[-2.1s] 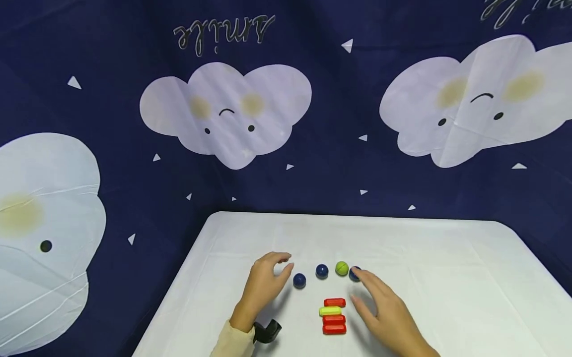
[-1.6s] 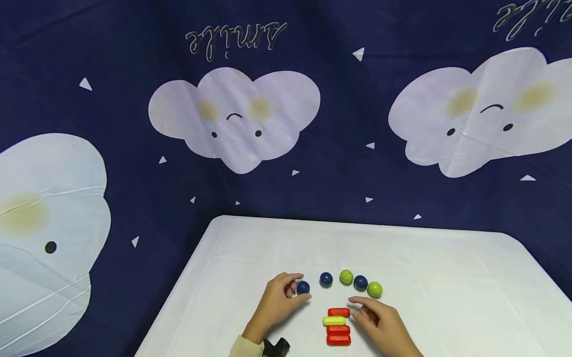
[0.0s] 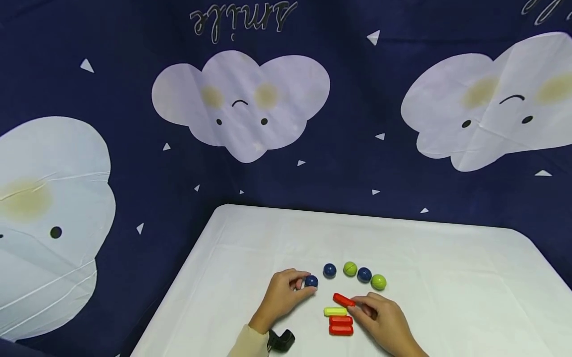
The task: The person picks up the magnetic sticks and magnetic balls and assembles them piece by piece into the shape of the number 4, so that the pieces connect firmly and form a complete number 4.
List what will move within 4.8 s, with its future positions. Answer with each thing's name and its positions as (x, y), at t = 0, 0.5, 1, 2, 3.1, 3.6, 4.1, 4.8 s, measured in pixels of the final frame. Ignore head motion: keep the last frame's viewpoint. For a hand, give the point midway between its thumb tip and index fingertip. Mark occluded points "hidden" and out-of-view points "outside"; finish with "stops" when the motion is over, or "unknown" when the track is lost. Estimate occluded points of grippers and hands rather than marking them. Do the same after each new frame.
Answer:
dark blue magnetic ball: (311, 282) (320, 275) (326, 277) (318, 276) (314, 271) stops
green magnetic ball: (379, 282) (379, 282) (379, 282) (379, 282) (380, 282) (355, 286) (315, 306) (314, 308)
red magnetic stick: (344, 300) (339, 297) (334, 295) (318, 296) (313, 289) stops
left hand: (315, 283) (322, 278) (328, 279) (323, 277) (318, 272) stops
right hand: (349, 307) (345, 305) (337, 307) (356, 299) (381, 282) (355, 289) (313, 308) (316, 305)

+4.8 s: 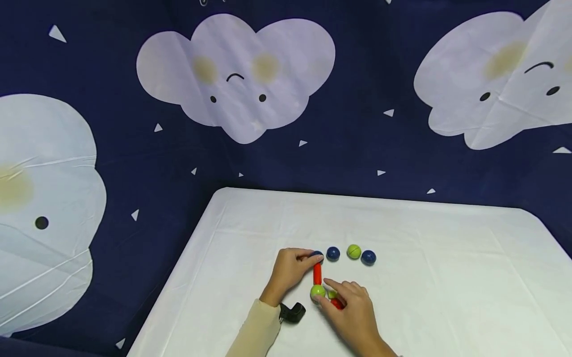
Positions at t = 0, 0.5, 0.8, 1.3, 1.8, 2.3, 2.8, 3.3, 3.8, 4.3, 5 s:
green magnetic ball: (317, 293) (317, 293) (317, 293) (317, 280) (320, 279) (317, 278) (317, 282) stops
red magnetic stick: (317, 274) (317, 274) (317, 274) (317, 261) stops
yellow-green magnetic stick: (333, 295) (333, 295) (333, 295) (341, 294) (342, 293) (338, 297) (339, 288) (338, 284) stops
left hand: (320, 256) (321, 258) (322, 256) (321, 244) (319, 262) (323, 278) (322, 282) stops
right hand: (320, 291) (359, 260) (372, 267) (348, 289) (346, 294) (344, 299) (346, 291) (345, 286) stops

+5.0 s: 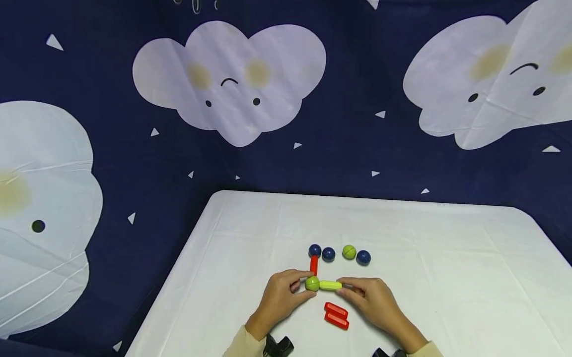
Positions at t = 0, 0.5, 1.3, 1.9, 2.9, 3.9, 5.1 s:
dark blue magnetic ball: (363, 258) (363, 258) (364, 261) (350, 281) (347, 282) (347, 287) (347, 287)
red magnetic stick: (337, 321) (337, 321) (337, 321) (337, 321) (337, 321) (336, 321) (353, 272)
right hand: (338, 287) (351, 278) (364, 264) (349, 284) (351, 283) (341, 325) (353, 265)

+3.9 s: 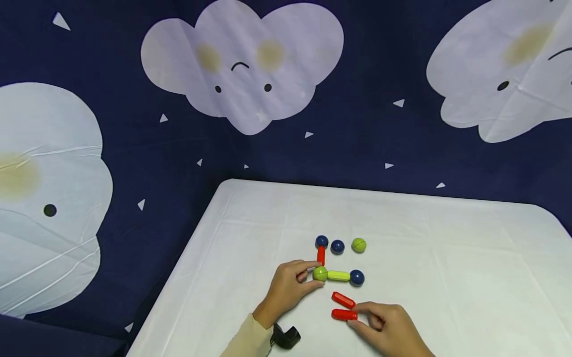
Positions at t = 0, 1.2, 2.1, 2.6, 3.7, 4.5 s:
red magnetic stick: (344, 315) (362, 266) stops
left hand: (324, 275) (324, 278) (325, 279) (325, 279) (363, 282) (365, 284)
right hand: (349, 319) (363, 260) (359, 257) (361, 244) (360, 250) unknown

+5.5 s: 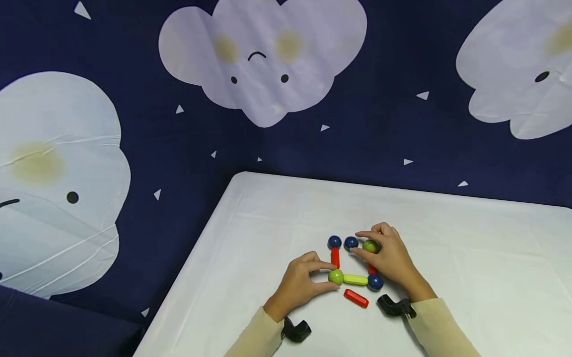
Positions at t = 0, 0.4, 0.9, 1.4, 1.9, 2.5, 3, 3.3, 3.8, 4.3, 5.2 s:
dark blue magnetic ball: (351, 243) (351, 243) (351, 243) (351, 243) (351, 243) (351, 243) (351, 243) (351, 243) (351, 243) (351, 243) (366, 243)
red magnetic stick: (356, 298) (356, 298) (358, 296) (359, 294) (362, 298) (364, 299) (370, 305) (373, 300) stops
left hand: (339, 279) (342, 280) (357, 299) (358, 295) (360, 299) (362, 305) (374, 313) (378, 310) (382, 311) (345, 281) (342, 279)
right hand: (355, 245) (353, 245) (369, 252) (375, 298) (370, 303) (395, 296) (401, 293) (402, 293) (400, 293) (383, 257) (368, 247)

